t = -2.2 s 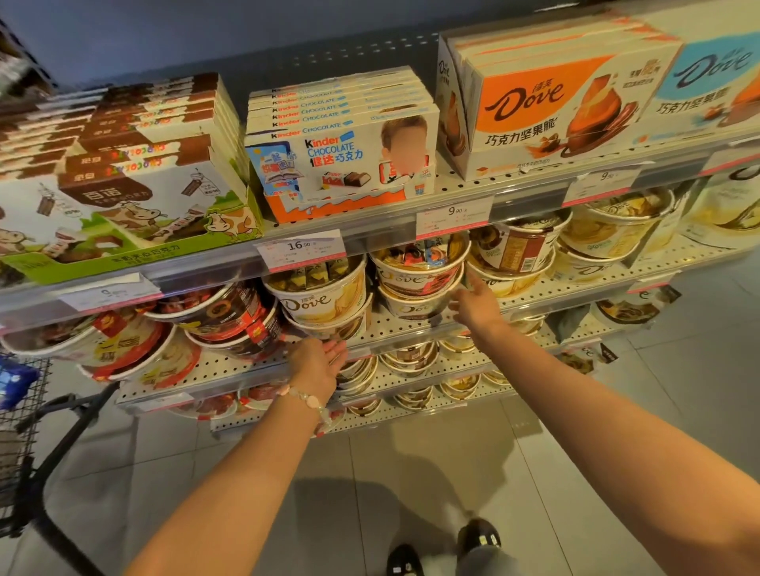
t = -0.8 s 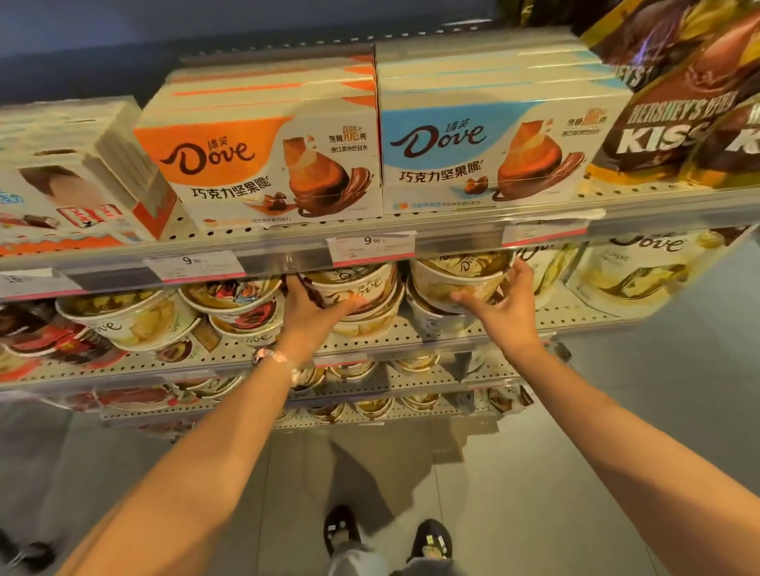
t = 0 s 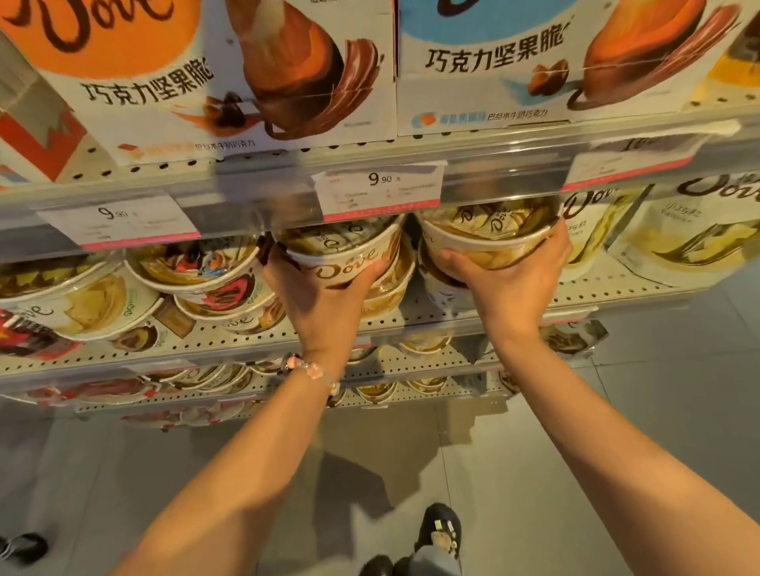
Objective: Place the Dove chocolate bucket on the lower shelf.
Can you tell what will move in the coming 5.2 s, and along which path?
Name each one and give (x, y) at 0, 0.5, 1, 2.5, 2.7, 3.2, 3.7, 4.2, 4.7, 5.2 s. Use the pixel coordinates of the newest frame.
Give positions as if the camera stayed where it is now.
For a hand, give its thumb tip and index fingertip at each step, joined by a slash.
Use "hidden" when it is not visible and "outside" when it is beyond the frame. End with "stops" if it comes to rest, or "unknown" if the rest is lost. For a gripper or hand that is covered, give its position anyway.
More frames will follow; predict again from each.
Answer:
Dove white chocolate pouch: (594, 228) (594, 228) (594, 228) (594, 228) (594, 228) (594, 228) (580, 227) (578, 228) (570, 239) (562, 233)
Dove white chocolate pouch: (695, 232) (695, 232) (695, 232) (695, 232) (695, 232) (695, 232) (706, 220) (705, 223) (702, 221) (700, 219)
left hand: (383, 261)/(284, 235) (383, 281)/(292, 242) (386, 260)/(292, 236) (349, 306)/(353, 299) (427, 325)/(429, 317) (592, 271)/(553, 250) (585, 253)/(548, 239) (592, 255)/(560, 232) (579, 276)/(545, 252) (580, 274)/(541, 260)
right hand: (444, 252)/(545, 211) (458, 267)/(545, 212) (449, 266)/(535, 226) (527, 271)/(520, 252) (587, 277)/(599, 254) (721, 250)/outside (726, 243)/(737, 224) (704, 246)/(711, 218) (710, 243)/(714, 218) (700, 248)/(702, 219)

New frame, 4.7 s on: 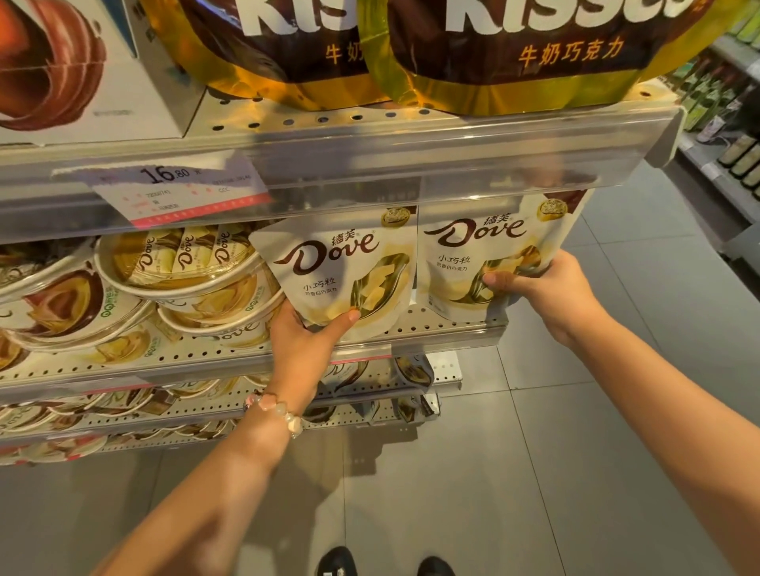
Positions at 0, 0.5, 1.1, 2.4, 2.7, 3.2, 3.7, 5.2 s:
Dove white chocolate pouch: (493, 253) (494, 250) (476, 245) stops
Dove dark brown and white pouch: hidden hidden hidden (371, 427) (371, 427) (371, 427) (371, 427) (369, 405)
Dove dark brown and white pouch: hidden hidden hidden (411, 424) (411, 424) (411, 424) (411, 424) (423, 399)
left hand: (357, 311)/(326, 284) (355, 310)/(322, 292) (340, 344)/(293, 320) (348, 373)/(336, 352) (356, 384)/(336, 356) (351, 380)/(332, 355) (348, 395)/(322, 384) (374, 411)/(364, 395)
right hand: (485, 278)/(491, 251) (478, 283)/(490, 251) (467, 332)/(527, 304) (420, 356)/(431, 344) (413, 370)/(436, 340) (422, 365)/(441, 346) (425, 380)/(461, 355) (415, 405)/(426, 395)

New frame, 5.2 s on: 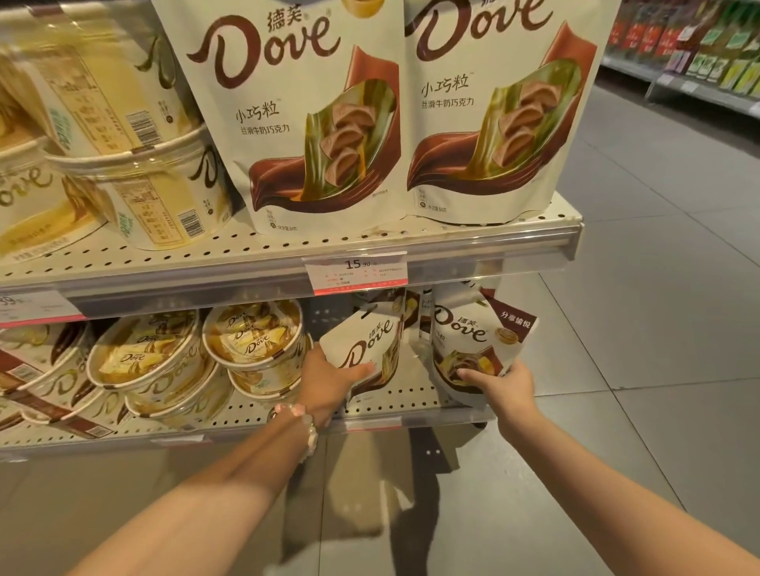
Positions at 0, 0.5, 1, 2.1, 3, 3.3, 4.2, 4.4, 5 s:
stack of two yellow Dove tubs: (30, 178) (30, 178) (30, 178) (30, 178) (88, 167) (79, 168) (64, 165) (55, 163) (43, 153)
stack of two yellow Dove tubs: (125, 137) (125, 137) (125, 137) (125, 137) (151, 133) (152, 130) (163, 134) (165, 132) (159, 126)
left hand: (376, 368)/(358, 339) (355, 365)/(350, 342) (353, 366)/(347, 352) outside (41, 218)/outside (16, 218)/outside (30, 218)/outside (24, 225)/outside (65, 211)/outside
right hand: (458, 367)/(477, 352) (470, 367)/(472, 357) (472, 364)/(477, 354) (121, 239)/(151, 150) (103, 217)/(221, 165) (118, 221)/(213, 161) (116, 217)/(239, 164) (122, 217)/(240, 160) (95, 198)/(247, 168)

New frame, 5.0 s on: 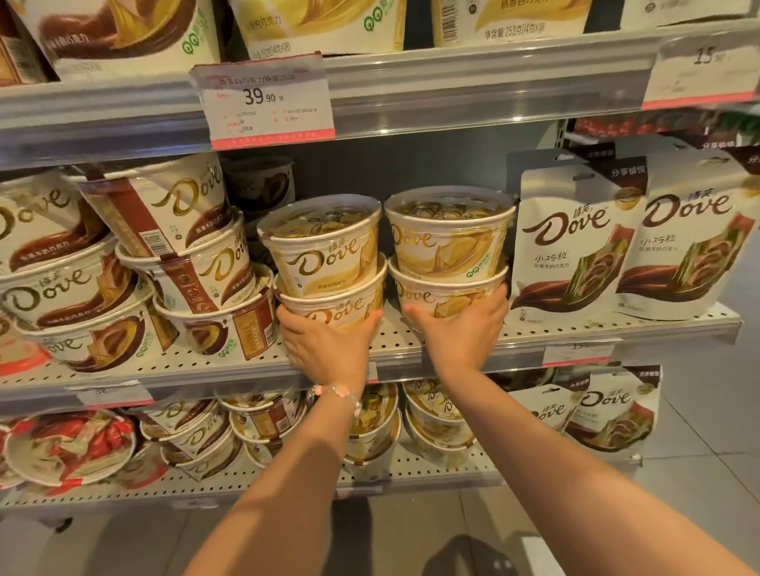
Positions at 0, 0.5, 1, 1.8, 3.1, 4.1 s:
stack of two yellow Dove tubs: (449, 254) (455, 256) (455, 257) (453, 253) (463, 297) (463, 297)
stacked yellow Dove tubs with clear lid: (437, 413) (437, 413) (437, 413) (437, 413) (437, 413) (447, 400)
left hand: (384, 308)/(279, 304) (378, 319)/(279, 301) (387, 312)/(285, 311) (377, 320)/(287, 302) (383, 400)/(329, 371) (366, 425)/(353, 415)
right hand: (406, 300)/(504, 280) (416, 306)/(506, 276) (408, 309)/(506, 282) (418, 310)/(509, 278) (458, 386)/(484, 357) (420, 444)/(470, 406)

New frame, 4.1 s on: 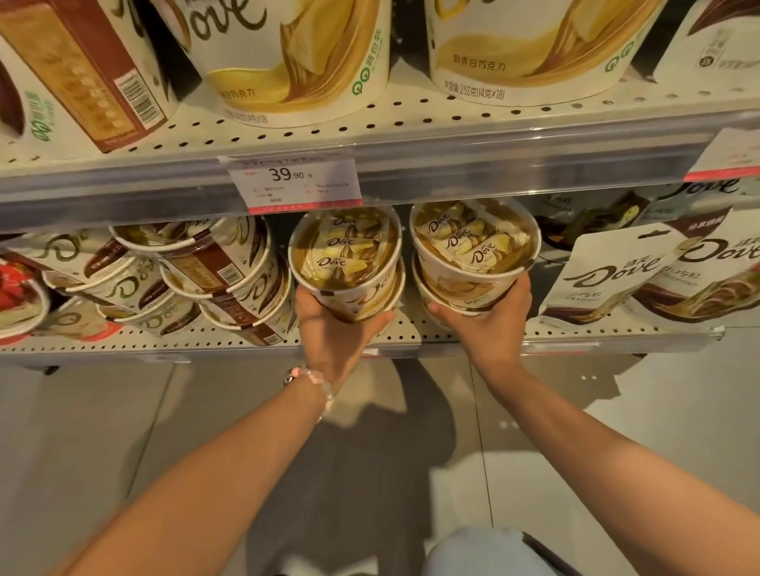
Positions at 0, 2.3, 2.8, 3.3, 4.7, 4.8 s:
left hand: (353, 280)/(340, 267) (384, 279)/(270, 262) (375, 308)/(309, 272) (381, 295)/(318, 290) (388, 306)/(330, 262) (386, 304)/(328, 269)
right hand: (430, 306)/(506, 259) (433, 301)/(534, 287) (443, 304)/(530, 280) (436, 301)/(521, 276) (441, 305)/(520, 264) (443, 301)/(518, 267)

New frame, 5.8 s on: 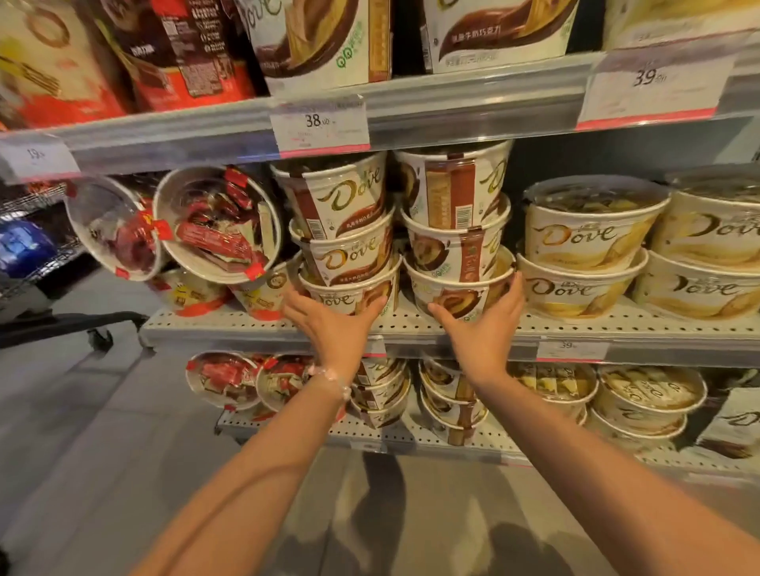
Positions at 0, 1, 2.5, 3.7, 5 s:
stack of brown and white Dove tubs: (457, 232) (478, 236) (464, 239) (471, 237) (470, 233)
left hand: (386, 295)/(295, 279) (377, 294)/(309, 254) (368, 260)/(302, 231) (371, 256)/(290, 237) (378, 259)/(298, 238)
right hand: (427, 302)/(513, 267) (434, 300)/(507, 260) (433, 252)/(512, 200) (439, 258)/(508, 220) (430, 257)/(511, 229)

